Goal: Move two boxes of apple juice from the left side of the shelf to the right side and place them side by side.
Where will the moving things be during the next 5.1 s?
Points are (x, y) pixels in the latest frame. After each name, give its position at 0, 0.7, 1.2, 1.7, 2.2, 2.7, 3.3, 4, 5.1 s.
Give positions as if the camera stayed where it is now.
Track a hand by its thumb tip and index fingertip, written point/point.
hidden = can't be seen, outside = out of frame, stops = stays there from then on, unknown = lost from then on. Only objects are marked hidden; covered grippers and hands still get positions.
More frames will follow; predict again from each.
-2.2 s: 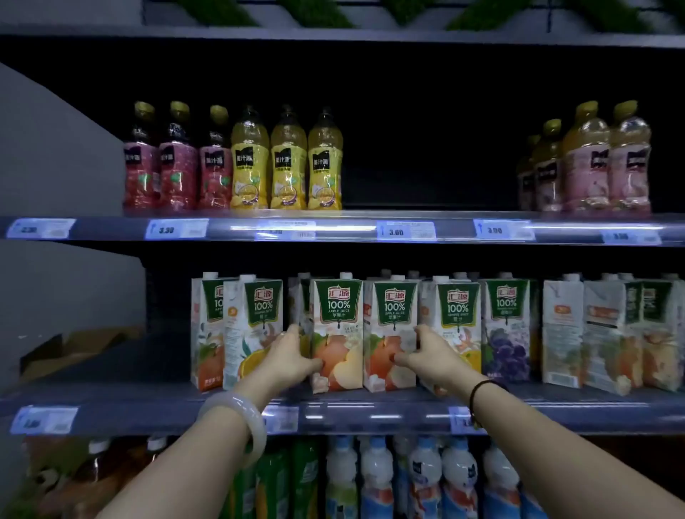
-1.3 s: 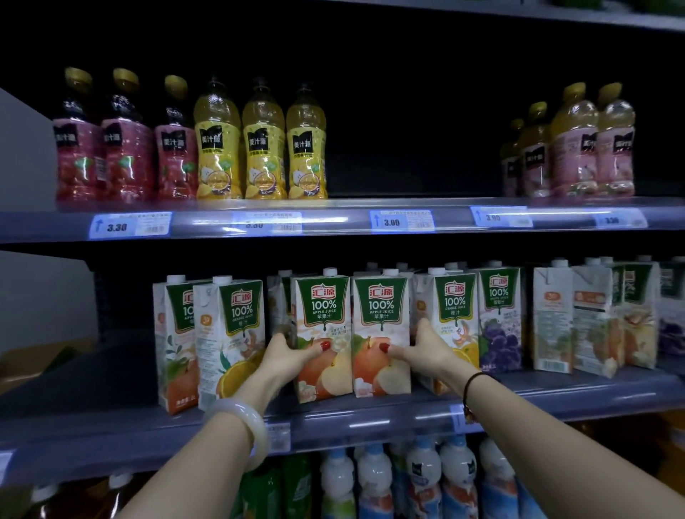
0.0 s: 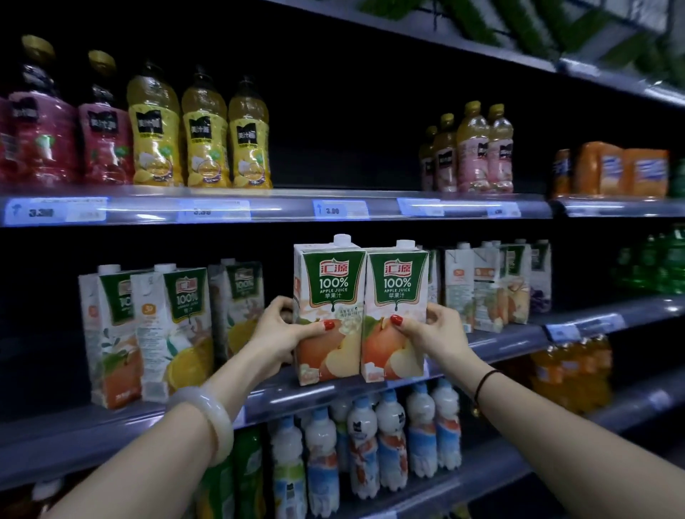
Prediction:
green and white apple juice carton: (330, 315) (611, 315) outside outside outside outside outside outside outside
green and white apple juice carton: (394, 315) outside outside outside outside outside outside outside outside
left hand: (327, 324)/(304, 308) (614, 327)/(576, 305) outside outside outside outside outside outside outside
right hand: (393, 320)/(399, 314) outside outside outside outside outside outside outside outside

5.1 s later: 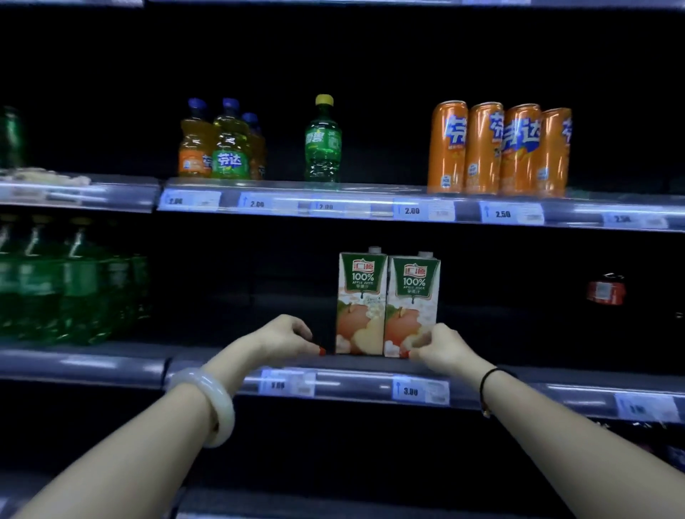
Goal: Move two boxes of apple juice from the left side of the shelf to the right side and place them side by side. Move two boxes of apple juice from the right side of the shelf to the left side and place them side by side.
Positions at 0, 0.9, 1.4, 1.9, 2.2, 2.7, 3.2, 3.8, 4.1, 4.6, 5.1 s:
left hand: (322, 350)/(313, 341) outside outside outside outside outside outside outside outside outside outside
right hand: (409, 353)/(412, 352) outside outside outside outside outside outside outside outside outside outside

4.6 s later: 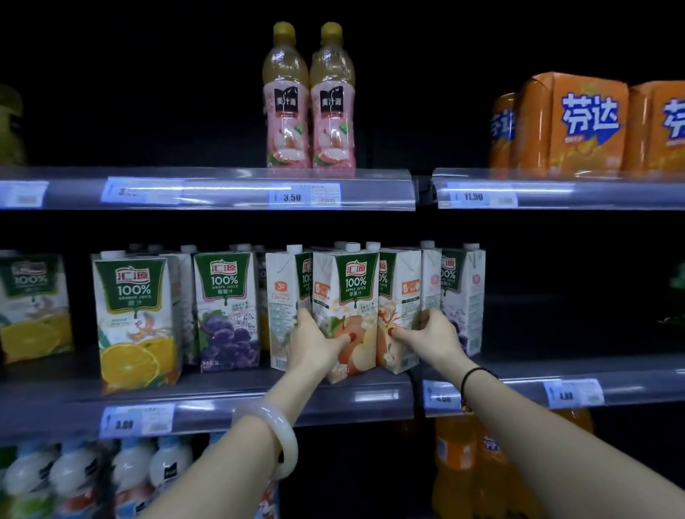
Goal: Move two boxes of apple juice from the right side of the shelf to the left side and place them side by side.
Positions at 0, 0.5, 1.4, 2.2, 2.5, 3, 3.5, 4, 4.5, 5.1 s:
green and white apple juice carton: (347, 315) (354, 315) (582, 334) outside outside outside outside outside outside outside
juice carton with orange side label: (398, 309) (412, 312) outside outside outside outside outside outside outside outside
left hand: (350, 334)/(315, 312) (353, 338)/(326, 314) (596, 363)/(552, 328) outside outside outside outside outside outside outside
right hand: (391, 331)/(413, 318) (396, 331)/(422, 315) outside outside outside outside outside outside outside outside

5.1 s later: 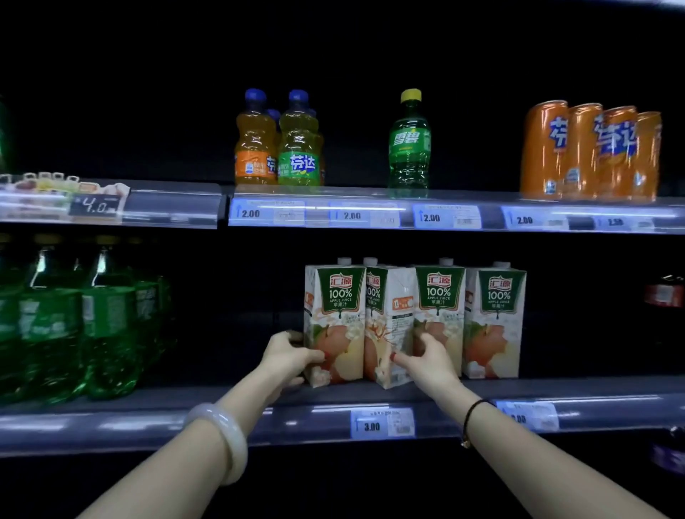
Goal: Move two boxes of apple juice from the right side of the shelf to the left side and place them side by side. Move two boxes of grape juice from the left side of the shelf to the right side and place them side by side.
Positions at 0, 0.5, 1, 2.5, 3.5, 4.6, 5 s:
left hand: (326, 354)/(308, 337) (240, 404)/(226, 388) outside outside outside outside outside
right hand: (392, 353)/(412, 336) (293, 393)/(301, 388) outside outside outside outside outside

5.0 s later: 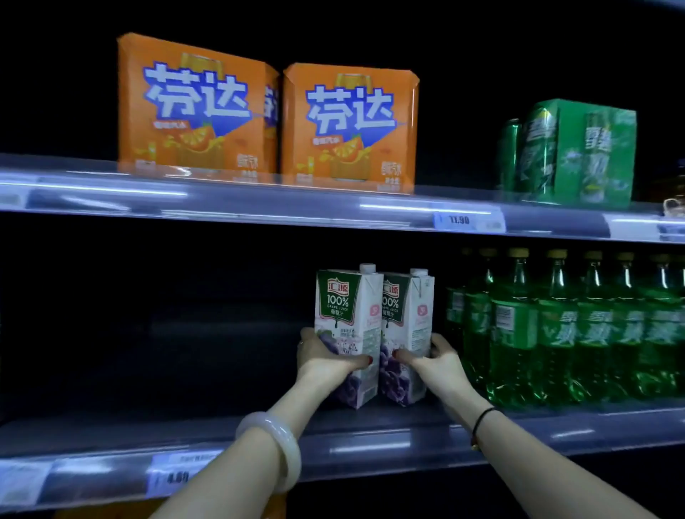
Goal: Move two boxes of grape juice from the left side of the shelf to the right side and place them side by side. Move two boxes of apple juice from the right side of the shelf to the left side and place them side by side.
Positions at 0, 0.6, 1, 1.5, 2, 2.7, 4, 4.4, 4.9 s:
green and white apple juice carton: outside outside outside outside outside outside outside outside (20, 473)
left hand: (368, 360)/(328, 336) (342, 368)/(310, 343) (172, 398)/(161, 379) outside outside outside outside outside outside
right hand: (395, 356)/(410, 338) (394, 377)/(418, 357) (302, 396)/(316, 392) outside outside outside outside outside outside/(83, 478)

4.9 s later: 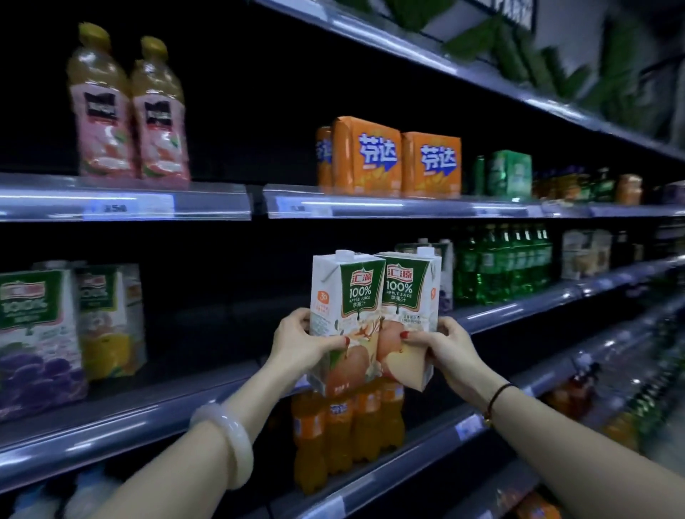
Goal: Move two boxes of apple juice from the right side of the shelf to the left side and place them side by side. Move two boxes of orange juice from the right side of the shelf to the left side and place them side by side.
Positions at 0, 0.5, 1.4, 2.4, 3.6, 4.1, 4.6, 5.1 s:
juice carton with round orange logo: (346, 324) (535, 308) (660, 276) (664, 253) (616, 250) stops
green and white apple juice carton: (409, 320) (595, 308) outside outside (622, 248) (622, 248) (639, 244) hidden
left hand: (349, 340)/(326, 320) (539, 322)/(516, 301) (663, 284)/(646, 270) (664, 259)/(653, 251) (615, 254)/(606, 249) (616, 256)/(599, 252) (634, 264)/(626, 265) (671, 292)/(661, 292)
right hand: (402, 340)/(416, 324) (588, 322)/(599, 314) outside outside (618, 253)/(616, 251) (620, 254)/(613, 252) (632, 261)/(631, 258) (654, 292)/(639, 291)

